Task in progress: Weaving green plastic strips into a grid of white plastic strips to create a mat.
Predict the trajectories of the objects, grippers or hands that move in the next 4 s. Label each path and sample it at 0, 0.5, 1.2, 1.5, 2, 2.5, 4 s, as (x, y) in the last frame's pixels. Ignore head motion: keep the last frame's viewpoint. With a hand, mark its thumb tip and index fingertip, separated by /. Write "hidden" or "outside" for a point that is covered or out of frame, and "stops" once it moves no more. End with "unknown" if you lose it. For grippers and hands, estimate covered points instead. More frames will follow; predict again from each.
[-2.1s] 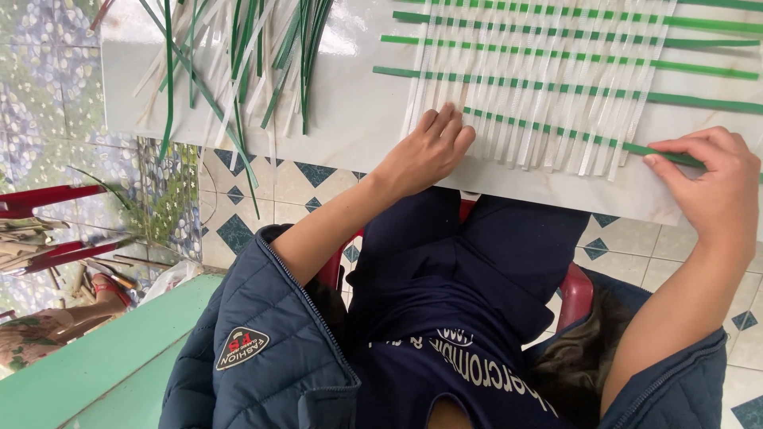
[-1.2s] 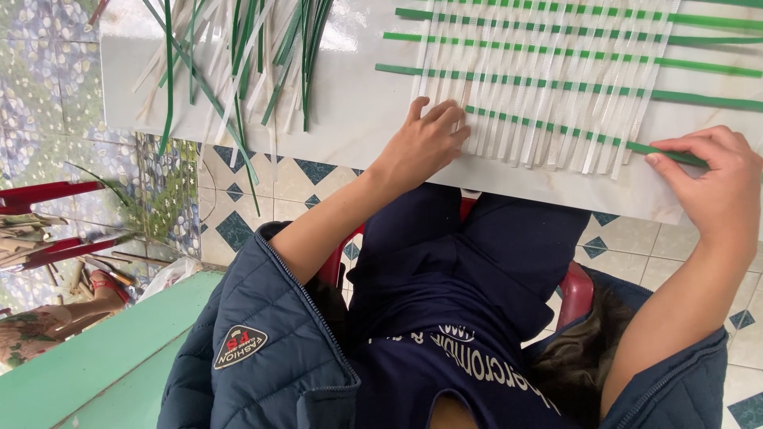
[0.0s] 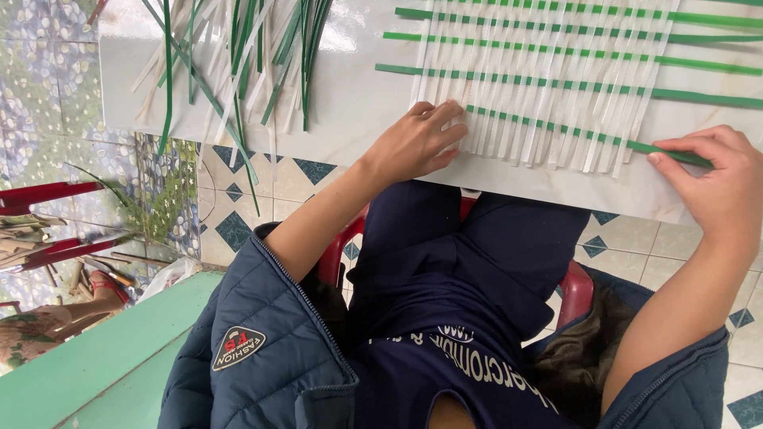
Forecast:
left hand: (455, 149)/(461, 131) (464, 140)/(464, 99) (455, 161)/(471, 92) (440, 146)/(470, 96) (453, 147)/(448, 109) (441, 139)/(438, 106) (427, 133)/(453, 119)
right hand: (652, 153)/(661, 142) (654, 155)/(665, 145) (640, 155)/(653, 144) (642, 153)/(654, 143) (646, 155)/(655, 143) (640, 154)/(646, 145) (669, 153)/(672, 146)

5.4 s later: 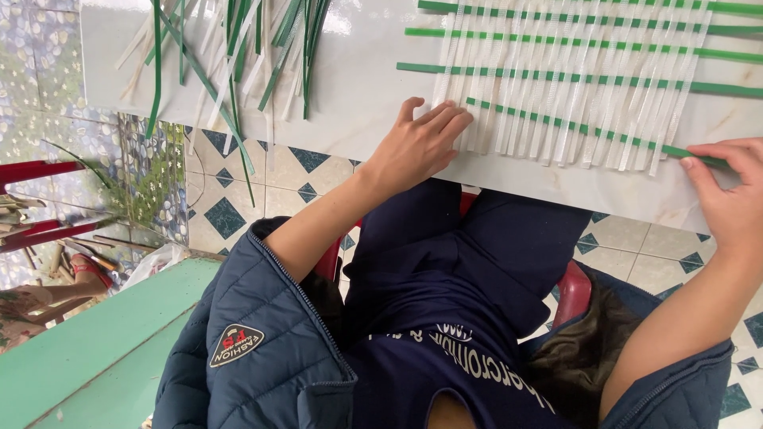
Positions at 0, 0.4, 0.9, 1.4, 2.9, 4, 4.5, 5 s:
left hand: (450, 145)/(463, 122) (443, 125)/(460, 125) (442, 125)/(463, 125) (434, 131)/(463, 125) (445, 123)/(460, 130) (440, 130)/(468, 124) (433, 135)/(464, 130) (439, 132)/(460, 122)

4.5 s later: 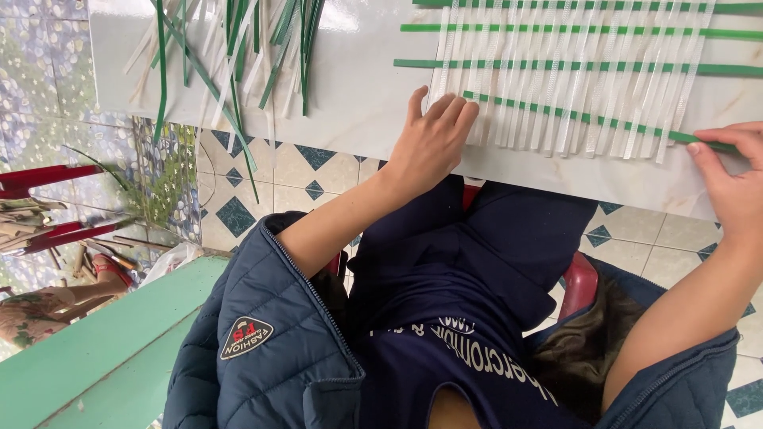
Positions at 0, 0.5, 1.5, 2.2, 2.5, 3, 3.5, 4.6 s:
left hand: (432, 129)/(463, 123) (438, 126)/(459, 115) (458, 147)/(450, 130) (454, 143)/(446, 134) (440, 128)/(447, 134) (446, 125)/(430, 144) (448, 127)/(441, 140) (454, 127)/(447, 135)

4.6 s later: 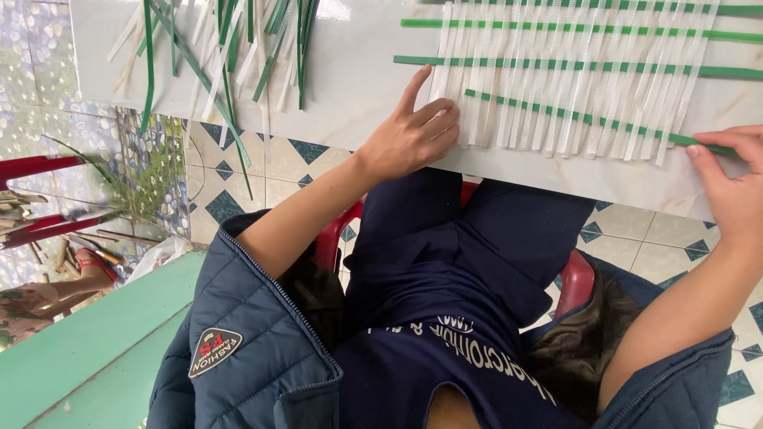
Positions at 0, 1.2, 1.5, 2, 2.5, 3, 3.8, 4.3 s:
dark green plastic strip: (616, 125) (615, 123) (607, 123) (604, 123) (606, 124) (603, 121) stops
left hand: (453, 123)/(446, 132) (460, 125)/(447, 130) (461, 128)/(454, 129) (446, 149)/(461, 109) (446, 140)/(442, 125) (445, 138)/(439, 127) (452, 145)/(451, 129) (457, 144)/(455, 126)

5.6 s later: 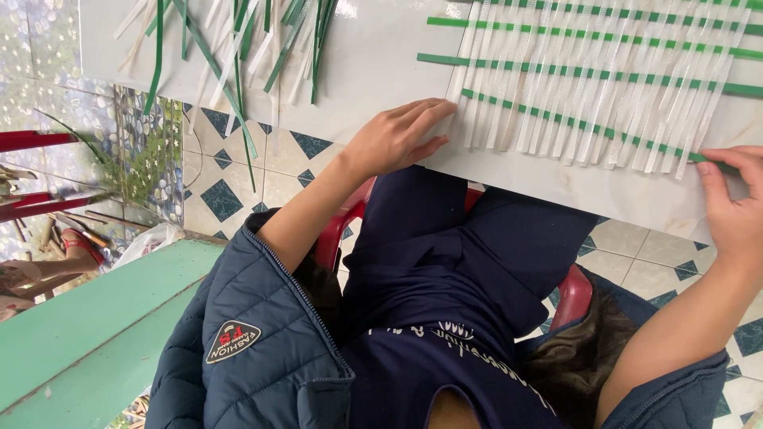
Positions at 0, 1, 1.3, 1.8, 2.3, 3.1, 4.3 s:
dark green plastic strip: (613, 133) (597, 124) (577, 119) (577, 124) (585, 120) stops
left hand: (448, 137)/(451, 110) (451, 143)/(447, 130) (451, 144)/(447, 133) outside outside outside (490, 96)/(535, 51)
right hand: (707, 159)/(707, 152) (719, 155)/(726, 146) (711, 143)/(716, 137) (701, 165)/(709, 156) (634, 72)/outside (613, 83)/(706, 8) (578, 125)/(629, 57)

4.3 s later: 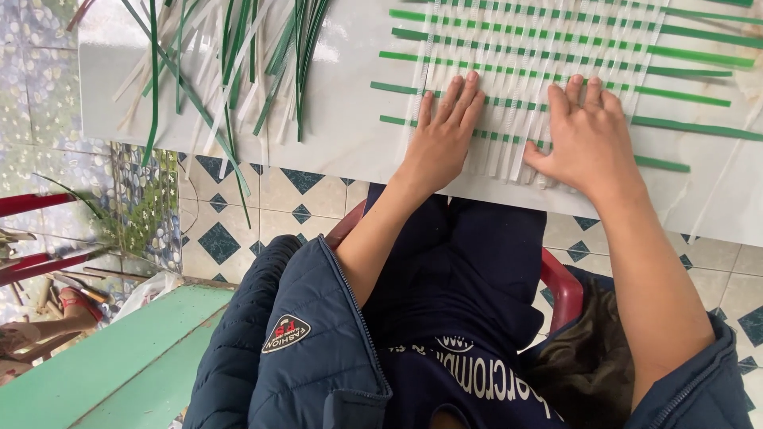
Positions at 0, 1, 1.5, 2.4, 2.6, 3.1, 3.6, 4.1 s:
right hand: (527, 149)/(558, 90) (664, 148)/(670, 135) (648, 172)/(649, 167) (637, 160)/(649, 170) (645, 163)/(658, 167) (648, 163)/(661, 167) (602, 155)/(629, 100) (585, 144)/(592, 95)

